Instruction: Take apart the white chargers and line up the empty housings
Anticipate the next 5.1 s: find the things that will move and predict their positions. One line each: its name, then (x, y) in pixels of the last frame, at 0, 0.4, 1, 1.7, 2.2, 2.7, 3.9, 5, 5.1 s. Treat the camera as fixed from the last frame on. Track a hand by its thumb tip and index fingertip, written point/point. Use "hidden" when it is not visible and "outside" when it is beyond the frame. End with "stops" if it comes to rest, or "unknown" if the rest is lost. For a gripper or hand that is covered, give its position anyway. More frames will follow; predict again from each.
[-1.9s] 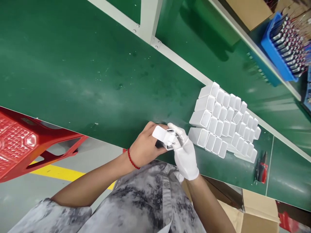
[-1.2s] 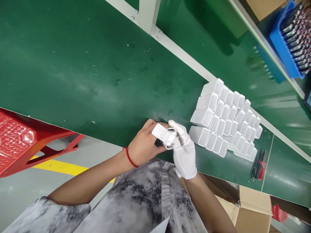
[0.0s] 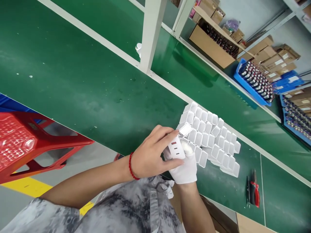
white charger with loose plug cap: (176, 148) (183, 138) (211, 87) (198, 100) stops
white charger housing: (178, 143) (178, 143) (178, 143) (156, 135) (150, 123) (150, 118) (151, 125) stops
green circuit board with white plug: (139, 49) (139, 49) (139, 49) (170, 33) (155, 34) (158, 125) (154, 121) (156, 124) (155, 124)
left hand: (182, 159)/(182, 133) (174, 151)/(177, 127) (169, 159)/(179, 144) (151, 144)/(160, 131) (149, 130)/(151, 116) (155, 134)/(156, 106) (153, 132)/(154, 118) stops
right hand: (180, 140)/(172, 135) (187, 138)/(185, 124) (211, 95)/(214, 92) (167, 64)/(178, 64) (172, 69)/(174, 71) (162, 131)/(161, 116) (161, 126)/(158, 114) (158, 122)/(155, 118) (158, 122)/(155, 118)

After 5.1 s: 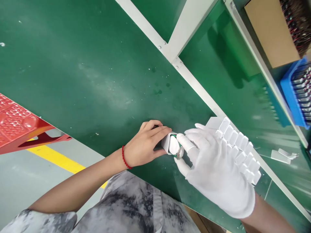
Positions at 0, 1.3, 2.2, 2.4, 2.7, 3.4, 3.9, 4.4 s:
white charger housing: (169, 144) (166, 154) (169, 152) (166, 147) (176, 152) (170, 144) (173, 144) (163, 148)
green circuit board with white plug: (175, 146) (173, 152) (173, 149) (172, 146) (190, 148) (191, 132) (180, 125) (166, 152)
left hand: (167, 148)/(172, 132) (162, 154)/(170, 142) (166, 154)/(170, 140) (158, 158)/(163, 140) (145, 156)/(149, 141) (151, 160)/(154, 137) (168, 160)/(166, 131) (157, 144)/(164, 139)
right hand: (182, 150)/(178, 142) (170, 156)/(170, 143) (163, 163)/(175, 155) (164, 153)/(170, 149) (173, 157)/(176, 155) (171, 151)/(178, 140) (178, 149)/(179, 134) (169, 149)/(168, 140)

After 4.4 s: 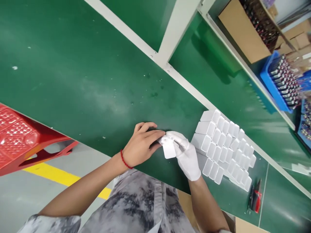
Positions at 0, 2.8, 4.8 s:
white charger housing: (165, 142) outside outside
green circuit board with white plug: (169, 146) outside outside
left hand: (160, 140)/(166, 135) (206, 173)/(208, 164) unknown
right hand: (171, 143)/(169, 135) (232, 186)/(235, 182) outside

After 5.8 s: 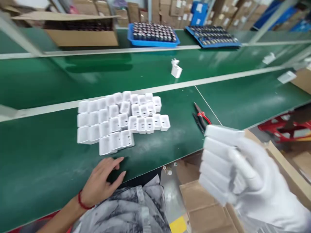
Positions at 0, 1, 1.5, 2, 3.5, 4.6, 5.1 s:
row of empty white housings: (220, 163) (145, 143) (154, 145) (158, 154) (143, 142) (138, 138) (106, 142)
left hand: (121, 170)/(124, 159) (105, 178)/(106, 172) (141, 152)/(140, 148) (151, 152)/(150, 149) (163, 141)/(160, 144) (116, 152)/(115, 148) (77, 154)/(83, 147)
right hand: (229, 170)/(231, 146) (187, 148)/(188, 128) (173, 160)/(172, 141) (174, 171)/(176, 153) (139, 153)/(138, 142) (128, 138)/(138, 137) (81, 100)/(88, 86)

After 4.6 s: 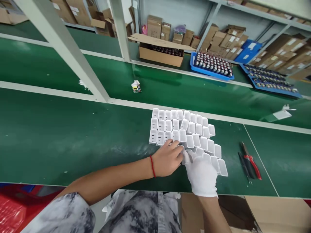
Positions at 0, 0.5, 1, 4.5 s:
row of empty white housings: (207, 161) (200, 161) stops
white charger housing: (153, 136) (154, 138) (130, 141) (115, 152)
green circuit board with white plug: (137, 86) (137, 86) (144, 87) (89, 146)
left hand: (181, 163)/(178, 158) (148, 149)/(152, 145) (122, 150)/(126, 148) (116, 155)/(110, 139)
right hand: (187, 152)/(192, 154) (165, 111)/(170, 100) (146, 93)/(149, 83) (124, 162)/(115, 135)

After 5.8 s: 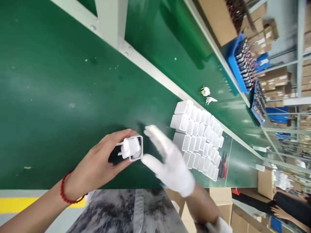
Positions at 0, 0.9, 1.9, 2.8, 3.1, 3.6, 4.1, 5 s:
white charger housing: (135, 148) (116, 159) (138, 151) (133, 151) (130, 151) (134, 152) (160, 156) (181, 141)
green circuit board with white plug: (131, 148) (112, 156) (150, 148) (129, 151) (128, 152) (132, 152) (169, 133) (181, 128)
green circuit board with white plug: (206, 93) (144, 104) (148, 103) stops
left hand: (131, 155)/(132, 131) (121, 150)/(116, 139) (67, 155)/(84, 140) (133, 165)/(133, 144) (128, 166)/(131, 146) (131, 170)/(133, 140) (148, 171)/(154, 148) (147, 154)/(155, 140)
right hand: (150, 148)/(155, 123) (149, 110)/(148, 102) (142, 155)/(133, 149) (142, 149)/(142, 133) (139, 143)/(134, 135) (135, 151)/(136, 131) (169, 139)/(153, 128) (182, 138)/(185, 119)

